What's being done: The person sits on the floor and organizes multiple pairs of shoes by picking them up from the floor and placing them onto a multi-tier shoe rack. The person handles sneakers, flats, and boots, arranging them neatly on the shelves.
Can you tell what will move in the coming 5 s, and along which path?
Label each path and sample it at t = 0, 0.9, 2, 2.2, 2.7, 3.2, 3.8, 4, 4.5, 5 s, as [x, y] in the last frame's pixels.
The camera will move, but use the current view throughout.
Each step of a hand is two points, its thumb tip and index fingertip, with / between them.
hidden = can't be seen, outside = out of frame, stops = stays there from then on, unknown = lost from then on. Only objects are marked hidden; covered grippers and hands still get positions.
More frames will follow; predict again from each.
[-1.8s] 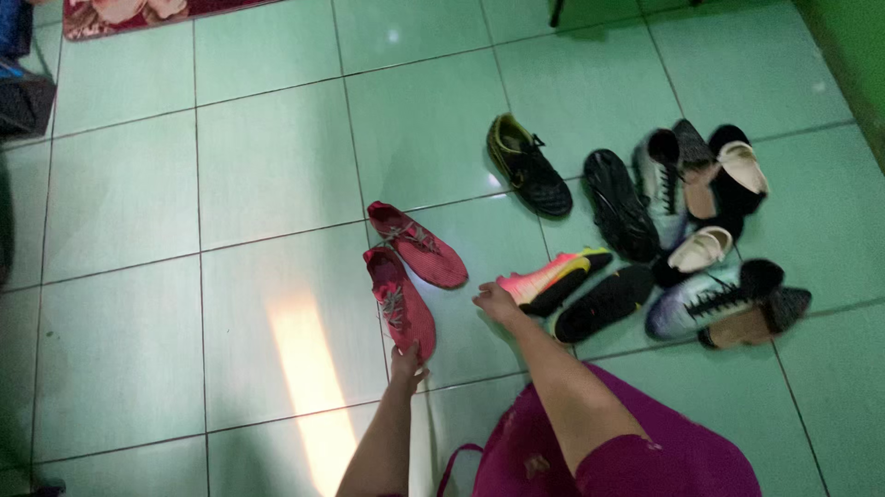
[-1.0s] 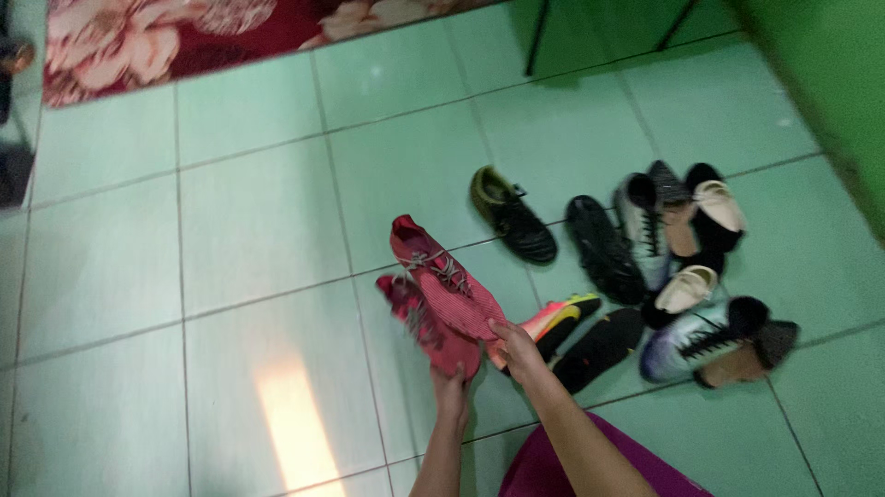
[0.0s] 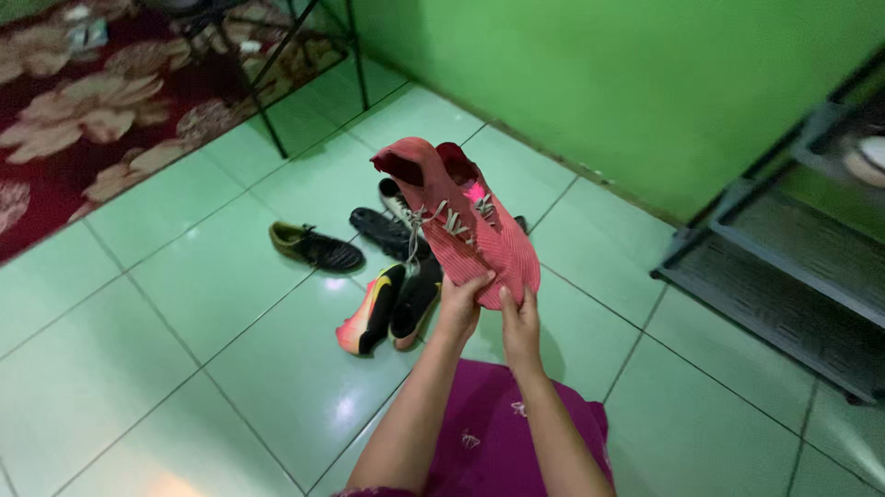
pink sneaker with gray laces: [438, 221] [533, 194] [504, 221] [517, 221] [658, 243] [791, 324] [831, 368] [817, 360] [800, 301] [778, 268]
pink sneaker with gray laces: [494, 228] [603, 197] [569, 223] [586, 225] [740, 271] outside outside outside [867, 344] [846, 299]
left hand: [490, 273]/[474, 246] [578, 265]/[568, 231] [503, 280]/[480, 218] [502, 285]/[486, 221] [622, 342]/[619, 247] [726, 392]/[737, 322] [766, 424]/[767, 361] [765, 412]/[759, 354] [772, 338]/[766, 297] [761, 296]/[751, 270]
right hand: [506, 290]/[509, 274] [626, 281]/[658, 273] [547, 311]/[595, 261] [559, 314]/[608, 264] [673, 358]/[755, 321] [770, 466]/outside outside [807, 477]/outside [811, 382]/[860, 377] [809, 328]/[835, 340]

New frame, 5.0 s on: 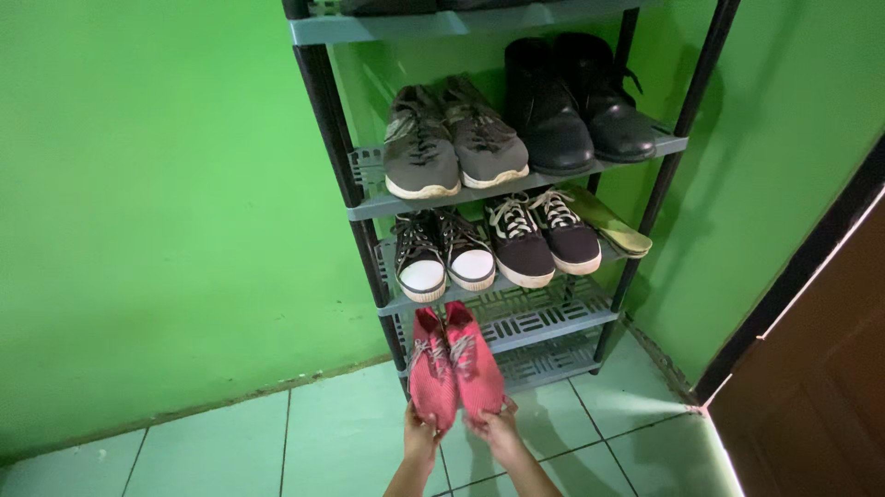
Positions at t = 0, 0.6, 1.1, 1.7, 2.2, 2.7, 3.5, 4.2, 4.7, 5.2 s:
pink sneaker with gray laces: [431, 370] [437, 360] [430, 365] [420, 354] [420, 352] [414, 343] stops
pink sneaker with gray laces: [473, 364] [475, 354] [469, 357] [457, 343] [457, 345] [446, 336] stops
left hand: [436, 411]/[417, 393] [451, 400]/[423, 382] [438, 402]/[414, 381] [429, 382]/[406, 365] [425, 377]/[410, 375] [422, 439]/[374, 393] outside outside outside outside
right hand: [477, 408]/[499, 391] [481, 389]/[502, 370] [475, 388]/[492, 369] [457, 365]/[470, 342] [456, 363]/[464, 343] [444, 389]/[462, 361] outside outside outside outside

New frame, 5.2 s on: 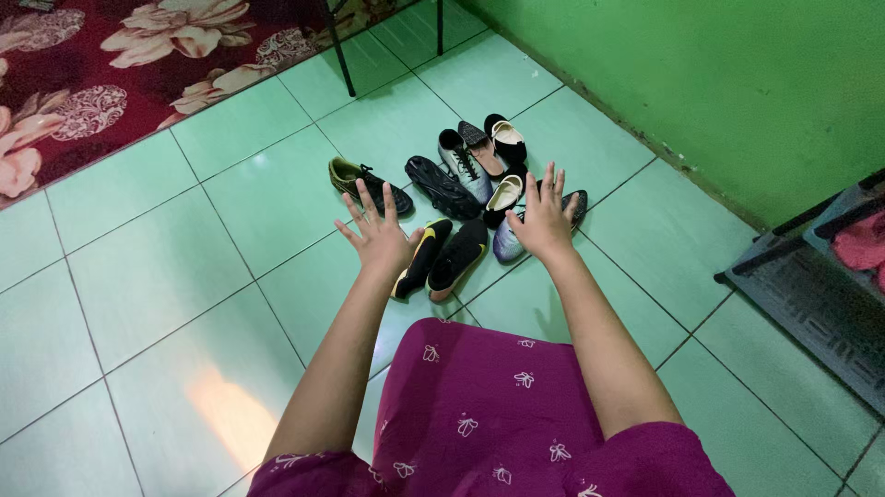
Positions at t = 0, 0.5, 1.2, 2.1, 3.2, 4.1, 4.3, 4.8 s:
mint and purple soccer cleat: [509, 237] [509, 237] [509, 231] [454, 169] [384, 222] [440, 96] [475, 69] [479, 83]
mint and purple soccer cleat: [465, 166] [465, 166] [465, 166] [465, 166] [451, 169] [503, 88] [547, 71] [556, 87]
left hand: [424, 230]/[384, 183] [439, 212]/[403, 163] [462, 237]/[429, 200] [454, 210]/[430, 203] [398, 233]/[399, 232] [455, 155]/[427, 129] [478, 148]/[446, 106] [491, 164]/[451, 115]
right hand: [507, 215]/[530, 172] [532, 199]/[553, 163] [519, 216]/[528, 194] [475, 131]/[471, 121] [457, 188]/[481, 184] [511, 146]/[512, 126] [545, 142]/[565, 106] [553, 144]/[589, 108]

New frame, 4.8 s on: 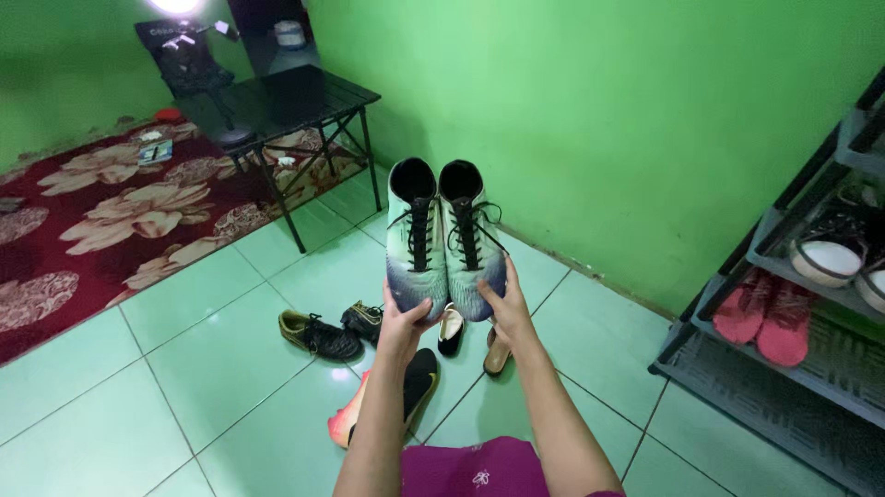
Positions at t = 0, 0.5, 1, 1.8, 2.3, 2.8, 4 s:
mint and purple soccer cleat: [415, 242] [407, 246] [382, 273] [300, 306] [305, 301] [368, 285] [798, 395]
mint and purple soccer cleat: [472, 240] [463, 242] [435, 265] [345, 283] [348, 281] [421, 278] outside
left hand: [431, 302]/[395, 267] [421, 309]/[385, 272] [400, 334]/[361, 302] [336, 363]/[285, 339] [337, 359]/[289, 333] [388, 351]/[348, 314] [748, 463]/[721, 393]
right hand: [479, 281]/[502, 251] [463, 295]/[491, 258] [437, 319]/[463, 280] [376, 333]/[391, 292] [378, 331]/[394, 292] [434, 331]/[457, 294] outside

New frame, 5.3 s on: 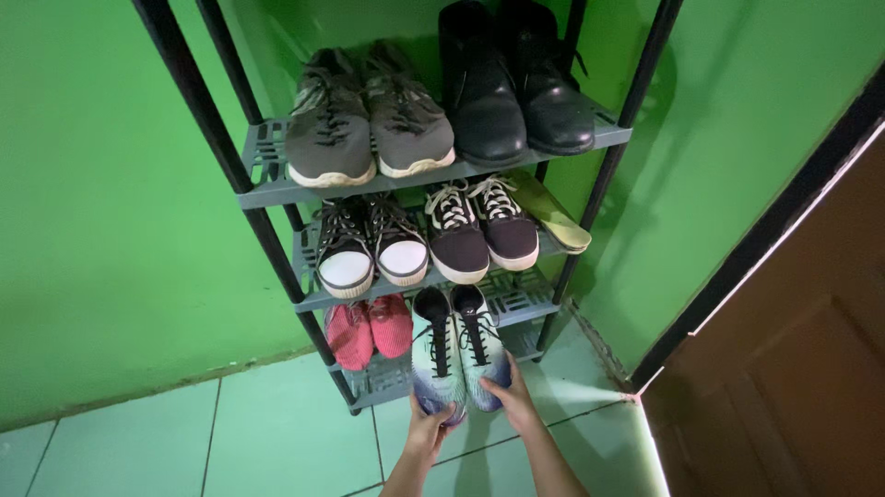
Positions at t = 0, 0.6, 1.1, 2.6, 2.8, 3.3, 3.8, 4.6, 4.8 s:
mint and purple soccer cleat: [437, 355] [441, 344] [440, 333] [421, 326] stops
mint and purple soccer cleat: [481, 347] [489, 336] [482, 323] [456, 329] stops
left hand: [454, 407]/[422, 381] [464, 396]/[429, 368] [459, 379]/[426, 354] [413, 468]/[369, 422] outside/[320, 477] outside outside outside outside
right hand: [481, 380]/[501, 348] [496, 382]/[516, 359] [491, 357]/[506, 338] [437, 431]/[467, 399] [398, 485]/[432, 442] outside outside outside outside

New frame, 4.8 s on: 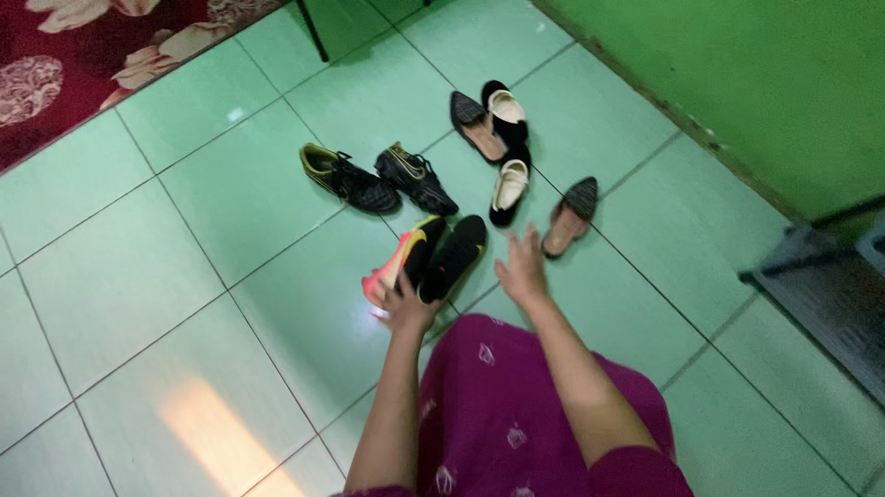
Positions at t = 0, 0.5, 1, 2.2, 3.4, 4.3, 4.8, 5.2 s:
black and coral cleat with yellow swoosh: [454, 258] [448, 264] [390, 269] [487, 120] [675, 123] outside outside outside
black and coral cleat with yellow swoosh: [404, 261] [395, 274] [383, 232] [564, 125] [801, 156] outside outside outside
left hand: [445, 301]/[397, 269] [438, 288]/[445, 296] [377, 265]/[353, 277] [481, 195]/[468, 162] [634, 230]/[631, 173] [810, 347]/[817, 294] outside outside
right hand: [497, 262]/[513, 229] [432, 241]/[423, 218] [417, 257]/[418, 229] [570, 208]/[580, 162] [754, 284]/[816, 215] outside outside outside

